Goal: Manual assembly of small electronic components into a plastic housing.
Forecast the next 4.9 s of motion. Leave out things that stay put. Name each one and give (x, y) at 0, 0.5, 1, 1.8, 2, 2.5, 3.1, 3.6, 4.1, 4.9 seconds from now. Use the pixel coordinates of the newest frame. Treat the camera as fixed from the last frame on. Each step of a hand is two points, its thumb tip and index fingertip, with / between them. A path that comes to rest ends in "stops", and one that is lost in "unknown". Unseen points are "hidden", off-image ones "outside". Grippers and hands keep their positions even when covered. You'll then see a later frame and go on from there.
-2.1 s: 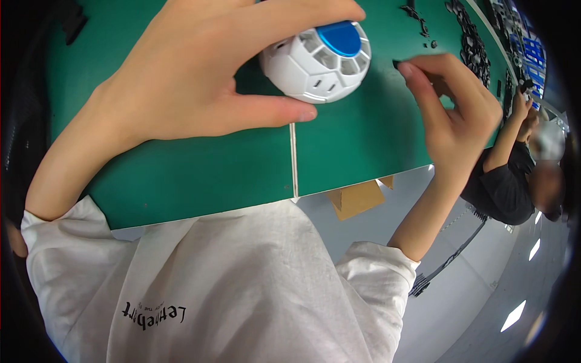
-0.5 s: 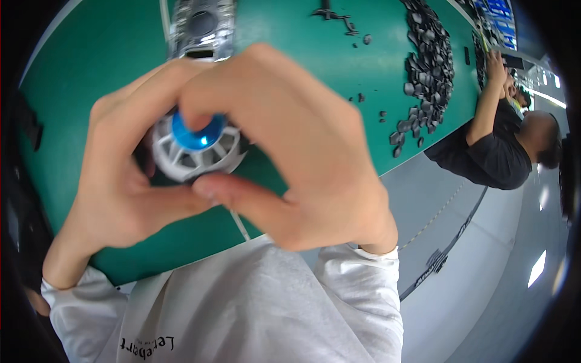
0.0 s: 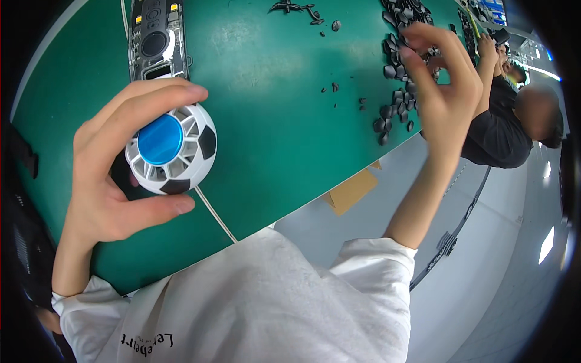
soccer-ball handheld fan with blue cap: (171, 145) (197, 136) (292, 88) (283, 74) (287, 75) (315, 60) (311, 59) (327, 52) (337, 52) (324, 54)
black pentagon plastic piece: (175, 186) (207, 165) (320, 86) hidden hidden hidden hidden hidden hidden hidden
black pentagon plastic piece: hidden hidden (353, 96) (277, 108) (284, 106) (306, 100) (304, 95) (321, 96) (359, 117) (330, 98)
left hand: (183, 212)/(195, 104) (195, 193)/(213, 97) (284, 119)/(291, 60) (277, 127)/(290, 82) (283, 117)/(285, 82) (291, 111)/(299, 64) (313, 100)/(304, 61) (330, 79)/(315, 36) (321, 89)/(321, 50) (314, 94)/(311, 58)
right hand: (394, 62)/(392, 41) (399, 60)/(400, 52) (362, 92)/(369, 82) (293, 104)/(296, 72) (299, 106)/(309, 70) (313, 107)/(334, 61) (317, 104)/(316, 57) (333, 107)/(327, 81) (353, 132)/(371, 128) (336, 109)/(347, 78)

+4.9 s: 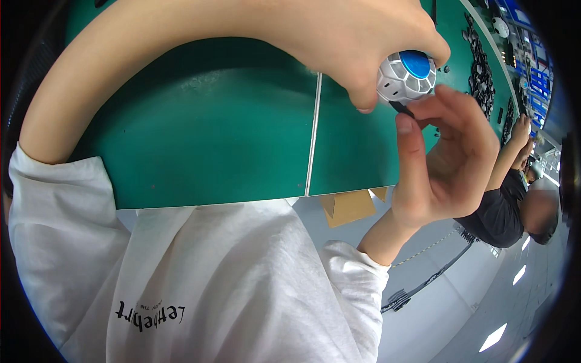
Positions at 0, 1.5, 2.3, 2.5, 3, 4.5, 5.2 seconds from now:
soccer-ball handheld fan with blue cap: (407, 77) (389, 58) (317, 63) (317, 62) (347, 70) (330, 55) (323, 52)
black pentagon plastic piece: hidden (409, 83) (345, 81) (347, 80) (375, 94) hidden hidden
black pentagon plastic piece: (401, 108) (398, 86) (303, 84) (308, 84) (337, 92) hidden hidden
black pentagon plastic piece: hidden hidden hidden (442, 91) (428, 86) (380, 55) (371, 61)
left hand: (386, 99)/(396, 74) (353, 77)/(397, 47) (296, 82)/(356, 45) (298, 81)/(354, 46) (329, 87)/(380, 57) (355, 51)/(386, 35) (371, 58)/(396, 48)
right hand: (399, 118)/(421, 102) (398, 91)/(462, 72) (443, 97)/(446, 98) (444, 101)/(445, 93) (437, 101)/(442, 89) (383, 59)/(393, 55) (370, 64)/(382, 56)

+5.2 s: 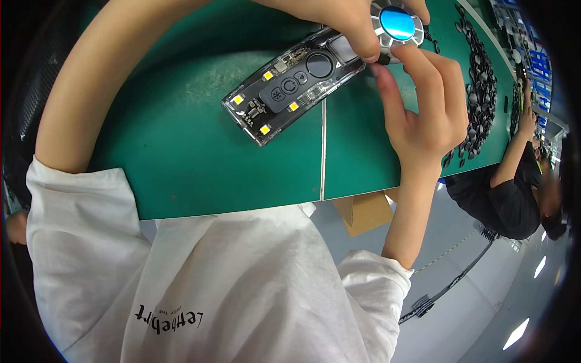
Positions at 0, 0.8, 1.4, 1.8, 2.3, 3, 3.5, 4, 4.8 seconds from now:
soccer-ball handheld fan with blue cap: (338, 54) (333, 48) (345, 46) (337, 57) (327, 64) (326, 64) (338, 67) (345, 57) (359, 2)
black pentagon plastic piece: (384, 60) (395, 103) (401, 71) (398, 65) (390, 61) (384, 63) (409, 76) (392, 46) (363, 6)
left hand: (384, 56)/(405, 45) (390, 44)/(421, 31) (398, 35)/(423, 27) (381, 42)/(416, 31) (389, 41)/(414, 35) (385, 45)/(410, 33) (372, 63)/(413, 46) (361, 58)/(366, 54) (333, 20)/outside
right hand: (383, 63)/(395, 53) (389, 105)/(400, 110) (405, 84)/(407, 67) (400, 77)/(402, 59) (390, 63)/(403, 56) (378, 63)/(391, 59) (385, 72)/(412, 52) (375, 60)/(392, 21) (412, 60)/(413, 53)

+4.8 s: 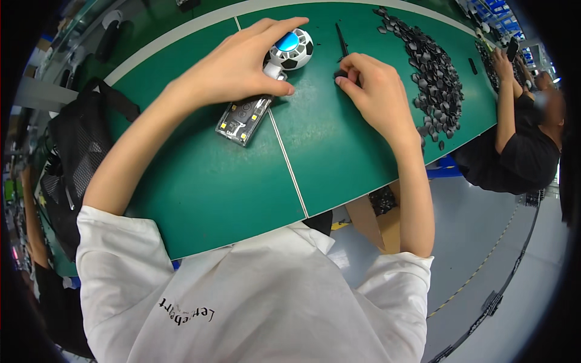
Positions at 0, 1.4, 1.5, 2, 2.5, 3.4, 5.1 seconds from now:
soccer-ball handheld fan with blue cap: (276, 68) (130, 19) (130, 19) hidden hidden hidden hidden
soccer-ball handheld fan with blue cap: hidden outside outside (339, 93) (376, 119) (350, 134) (333, 131)
black pentagon plastic piece: (340, 75) (344, 79) (337, 77) (363, 139) (377, 173) (380, 127) (321, 136)
left hand: (274, 85)/(305, 35) outside outside (303, 112)/(351, 83) (349, 121)/(383, 114) (336, 110)/(359, 89) (323, 136)/(368, 120)
right hand: (352, 82)/(350, 75) (347, 83)/(347, 81) (348, 81)/(348, 79) (369, 141)/(371, 142) (380, 172)/(380, 173) (378, 134)/(400, 114) (408, 126)/(408, 119)

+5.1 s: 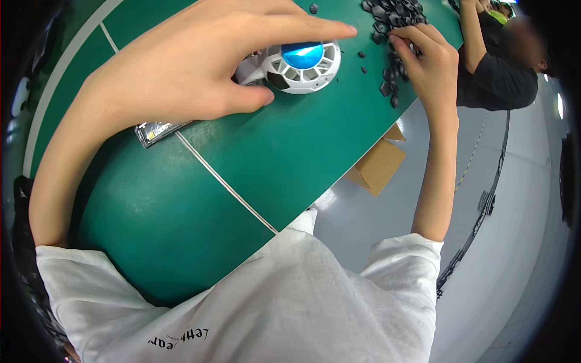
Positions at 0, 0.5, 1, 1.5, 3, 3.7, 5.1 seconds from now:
soccer-ball handheld fan with blue cap: (295, 67) (287, 61) (295, 46) (334, 44) (296, 59) (304, 41) (247, 71)
black pentagon plastic piece: (278, 81) (271, 74) (278, 61) (320, 55) hidden hidden hidden
black pentagon plastic piece: hidden (394, 44) (386, 54) (354, 78) (308, 81) hidden (229, 80)
left hand: (279, 81)/(352, 38) (264, 81)/(332, 25) (272, 78)/(327, 20) (223, 66)/(252, 35) (273, 89)/(303, 64) (257, 71)/(282, 42) (235, 108)/(271, 67)
right hand: (393, 45)/(391, 35) (400, 51)/(397, 43) (388, 62)/(385, 45) (369, 89)/(362, 61) (322, 97)/(323, 68) (304, 83)/(308, 40) (378, 38)/(376, 31)

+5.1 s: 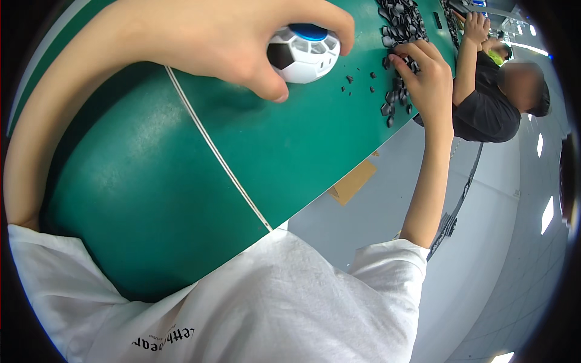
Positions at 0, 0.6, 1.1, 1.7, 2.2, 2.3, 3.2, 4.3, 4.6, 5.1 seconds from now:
soccer-ball handheld fan with blue cap: (303, 53) (339, 55) (335, 57) (256, 143) (252, 74) (273, 76) (73, 77) (75, 130) (143, 109) (148, 56)
black pentagon plastic piece: (392, 53) (349, 72) (336, 77) hidden hidden hidden (50, 70) hidden hidden hidden
black pentagon plastic piece: hidden hidden hidden (409, 51) (400, 59) (396, 59) (88, 195) (108, 196) hidden hidden
left hand: (281, 87)/(324, 57) (309, 91)/(341, 61) (334, 91)/(365, 51) (229, 148)/(269, 128) (237, 119)/(301, 77) (241, 116)/(301, 70) unknown
right hand: (403, 59)/(404, 53) (355, 88)/(364, 73) (338, 90)/(374, 61) (420, 58)/(420, 51) (404, 61)/(403, 56) (407, 68)/(405, 62) (183, 198)/(26, 235) (154, 171)/(73, 76) (327, 27)/outside (407, 41)/(406, 29)

